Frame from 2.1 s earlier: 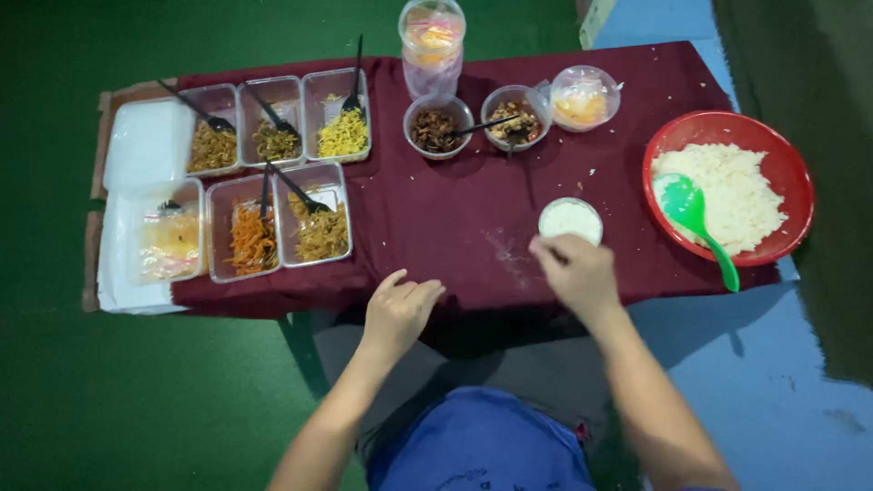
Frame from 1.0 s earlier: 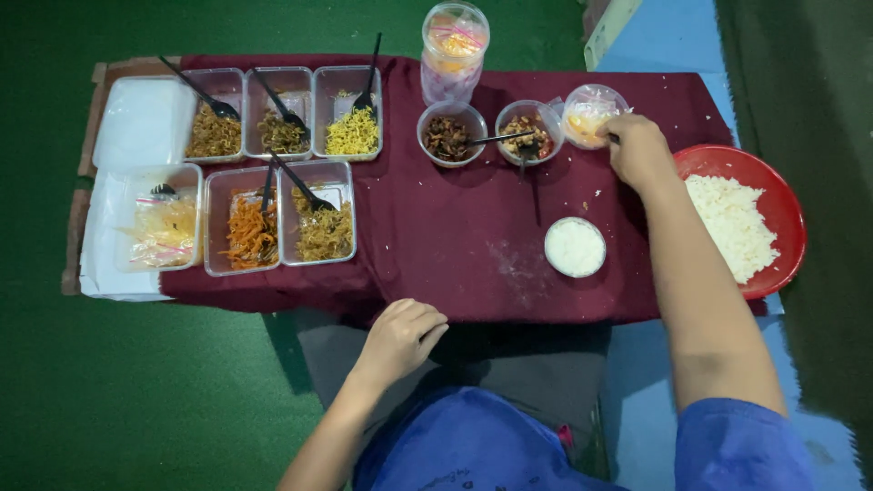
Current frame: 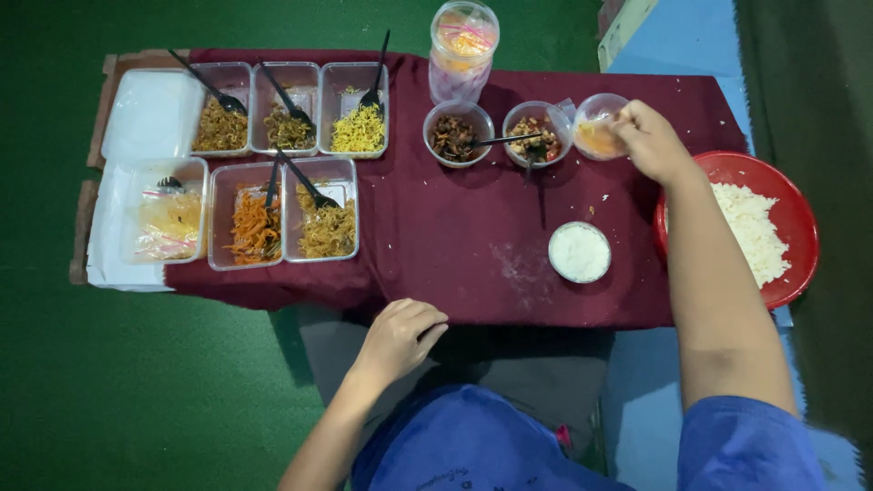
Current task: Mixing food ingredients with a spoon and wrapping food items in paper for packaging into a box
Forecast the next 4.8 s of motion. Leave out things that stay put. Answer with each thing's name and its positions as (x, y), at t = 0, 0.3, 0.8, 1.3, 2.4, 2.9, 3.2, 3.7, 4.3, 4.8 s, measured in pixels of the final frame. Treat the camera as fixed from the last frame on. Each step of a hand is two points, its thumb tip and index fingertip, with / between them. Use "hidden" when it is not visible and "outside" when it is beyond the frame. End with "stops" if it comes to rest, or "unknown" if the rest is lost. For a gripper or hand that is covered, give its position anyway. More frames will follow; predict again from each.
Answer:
clear tub of orange shredded food: (247, 215) (247, 215) (247, 215) (247, 215) (248, 211) (361, 245) (456, 273) (469, 257) stops
black plastic fork: (271, 183) (271, 183) (271, 183) (271, 183) (271, 183) (357, 197) (429, 245) (437, 233) stops
small clear zip bag: (610, 128) (632, 112) (492, 302) (447, 302) (269, 362) (292, 331) (335, 298) (383, 265) (460, 306) (452, 299)
left hand: (445, 324)/(446, 319) (446, 325)/(448, 315) (486, 309)/(480, 292) (427, 308)/(421, 303) (267, 367)/(268, 361) (286, 347)/(287, 336) (325, 308)/(330, 295) (374, 281)/(372, 274) (466, 311)/(461, 302) (467, 322)/(464, 315)
right hand: (612, 125)/(617, 130) (650, 104)/(657, 102) (514, 292)/(519, 282) (474, 288)/(484, 277) (270, 253)/(252, 265) (414, 276)/(409, 300) (505, 266)/(512, 290) (495, 300)/(497, 289) (457, 313)/(465, 305) (465, 311)/(469, 301)

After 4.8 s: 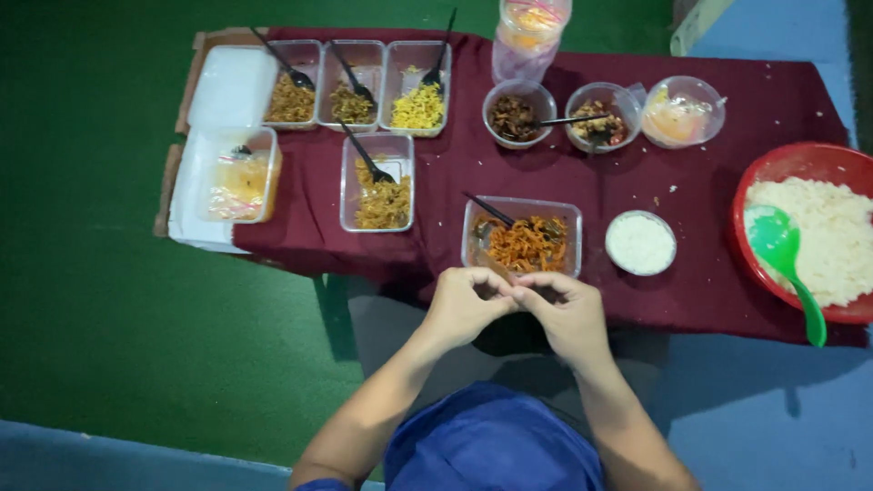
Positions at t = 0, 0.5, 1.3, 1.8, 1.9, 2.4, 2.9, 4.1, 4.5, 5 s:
black plastic fork: (490, 209) (490, 209) (490, 209) (490, 209) (490, 209) (490, 209) (479, 194) (571, 241) (571, 240) (560, 238)
small clear zip bag: (502, 276) (508, 279) (508, 287) (517, 285) (520, 287) (494, 297) (467, 293) (476, 247) (480, 244) (483, 244)
left hand: (515, 301)/(513, 293) (511, 291)/(508, 294) (508, 295)/(512, 292) (505, 291)/(506, 292) (518, 304)/(521, 303) (488, 308)/(486, 303) (465, 306)/(460, 299) (475, 255)/(472, 250) (481, 255)/(481, 248) (481, 252)/(481, 245)
right hand: (515, 288)/(520, 279) (520, 285)/(520, 285) (511, 322)/(531, 270) (538, 301)/(543, 280) (526, 301)/(535, 283) (518, 259)/(520, 249) (477, 205)/(479, 188) (607, 233)/(608, 240) (614, 232)/(611, 236) (597, 236)/(596, 235)

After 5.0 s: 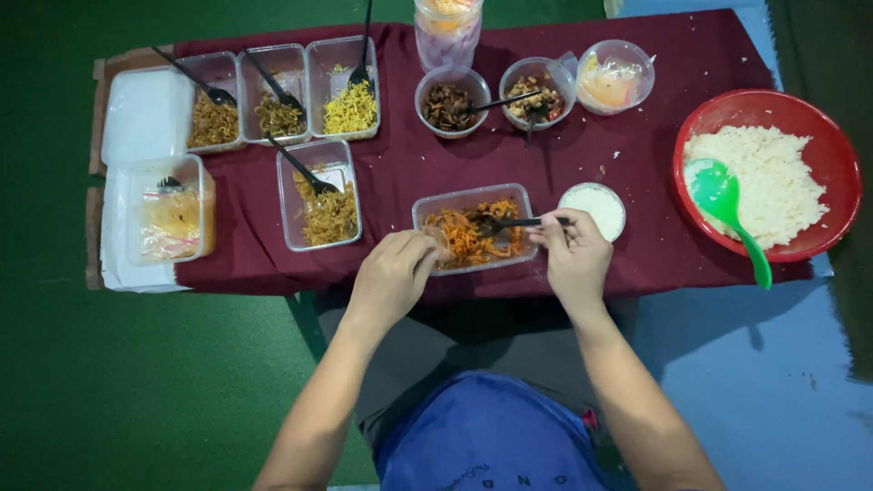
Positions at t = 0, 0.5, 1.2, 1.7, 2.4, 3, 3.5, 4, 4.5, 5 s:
black plastic fork: (513, 222) (505, 221) (515, 207) (528, 219) (512, 233) (521, 211) (519, 240) (536, 234) (502, 231) (525, 224)
small clear zip bag: (436, 243) (431, 242) (462, 234) (437, 235) (441, 245) (469, 231) (465, 230) (443, 225) (428, 237) (442, 228)
left hand: (435, 250)/(434, 244) (432, 252)/(430, 244) (458, 239)/(456, 234) (437, 244)/(436, 240) (437, 256)/(434, 252) (469, 242)/(464, 236) (459, 237)/(459, 234) (438, 231)/(436, 230) (422, 244)/(423, 240) (437, 237)/(436, 235)
right hand: (548, 216)/(546, 215) (552, 212)/(550, 209) (552, 179)/(550, 175) (549, 198)/(551, 201) (557, 222)/(554, 221) (580, 218)/(581, 216) (564, 245)/(570, 247) (573, 225)/(575, 230) (538, 222)/(534, 222) (585, 217)/(583, 216)

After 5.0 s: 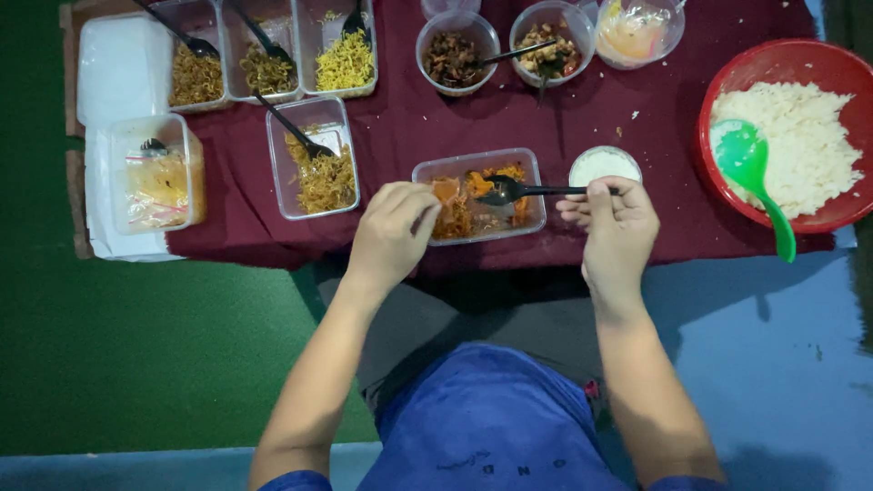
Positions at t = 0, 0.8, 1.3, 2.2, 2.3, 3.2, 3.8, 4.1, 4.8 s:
black plastic fork: (532, 191) (516, 182) (536, 196) (549, 179) (546, 192) (530, 197) (532, 191) (523, 212) (507, 214)
small clear zip bag: (445, 195) (467, 204) (469, 199) (458, 191) (449, 185) (444, 195) (460, 195) (445, 179) (501, 280)
left hand: (439, 204)/(438, 202) (462, 216)/(459, 209) (465, 208)/(461, 205) (444, 198)/(448, 191) (442, 195)/(444, 189) (440, 199)/(439, 199) (455, 203)/(455, 205) (444, 169)/(435, 171) (496, 283)/(501, 277)
right hand: (597, 184)/(595, 183) (554, 152)/(558, 154) (601, 161)/(595, 164) (606, 165)/(607, 172) (590, 174)/(591, 182) (590, 189)/(587, 189) (572, 197)/(582, 194) (558, 204)/(560, 204) (505, 273)/(495, 266)

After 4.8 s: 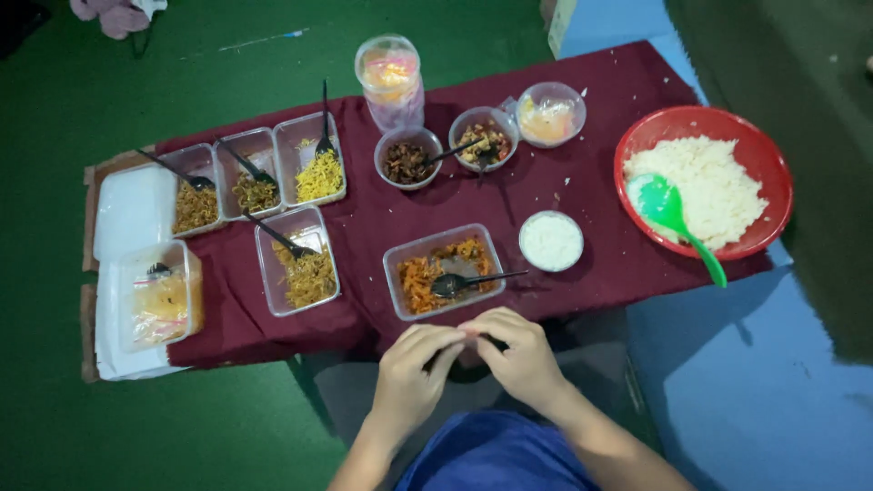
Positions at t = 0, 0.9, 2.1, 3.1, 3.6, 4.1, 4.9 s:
clear tub of orange shredded food: (443, 271) (443, 271) (443, 271) (444, 270) (425, 278) (423, 281) (324, 309)
black plastic fork: (472, 281) (472, 281) (472, 281) (472, 281) (450, 287) (452, 291) (353, 317)
small clear zip bag: (468, 341) (457, 345) (468, 348) (493, 328) (511, 315) (533, 286) (483, 281)
left hand: (462, 345)/(465, 338) (448, 345)/(449, 348) (459, 353)/(458, 354) (401, 284)/(400, 280) (377, 292)/(377, 298) (372, 308)/(359, 302) (284, 349)/(284, 344)
right hand: (473, 335)/(462, 330) (450, 349)/(456, 354) (465, 353)/(471, 354) (504, 329)/(503, 326) (526, 311)/(522, 311) (556, 271)/(546, 270) (516, 252)/(515, 233)

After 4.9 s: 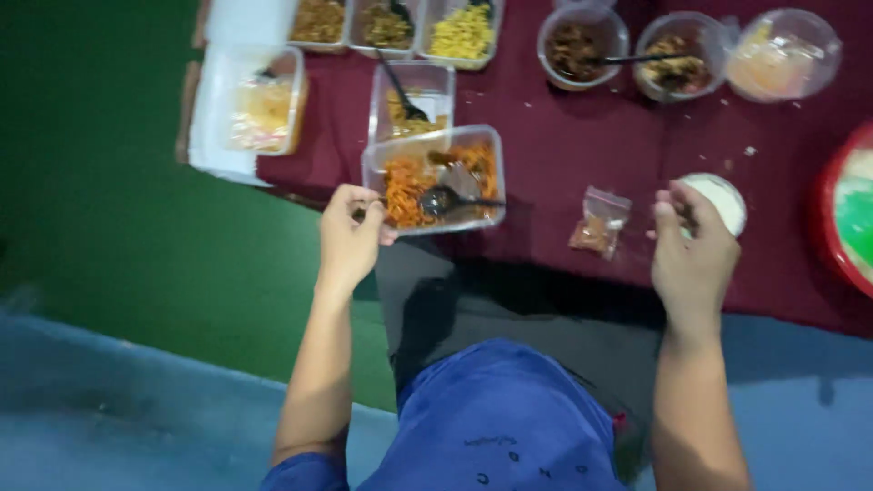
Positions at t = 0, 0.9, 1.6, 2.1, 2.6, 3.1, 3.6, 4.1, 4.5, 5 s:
clear tub of orange shredded food: (434, 181) (334, 118) (337, 106) stops
black plastic fork: (461, 202) (335, 101) (331, 84) stops
small clear zip bag: hidden hidden hidden hidden (815, 50) (658, 223) (600, 243) (526, 259) (470, 261) (450, 271)
clear tub of yellow noodles: (460, 25) (460, 25) (460, 25) (460, 25) (460, 25) (460, 25) (460, 25) (460, 25) (460, 25) outside
left hand: (376, 206)/(377, 200) (343, 162)/(338, 170) (375, 163)/(357, 162) (449, 235)/(447, 234) (461, 277)/(461, 273) (604, 249)/(597, 192) (584, 239)/(582, 231) (514, 252)/(525, 243) (461, 258)/(464, 250) (440, 268)/(443, 262)
right hand: (665, 205)/(673, 183) (614, 253)/(619, 239) (658, 244)/(666, 241) (806, 94)/(793, 72) (828, 47)/(816, 48) (702, 209)/(694, 198) (626, 251)/(637, 218) (524, 248)/(525, 214) (494, 82)/(501, 69) (509, 28)/(496, 43)

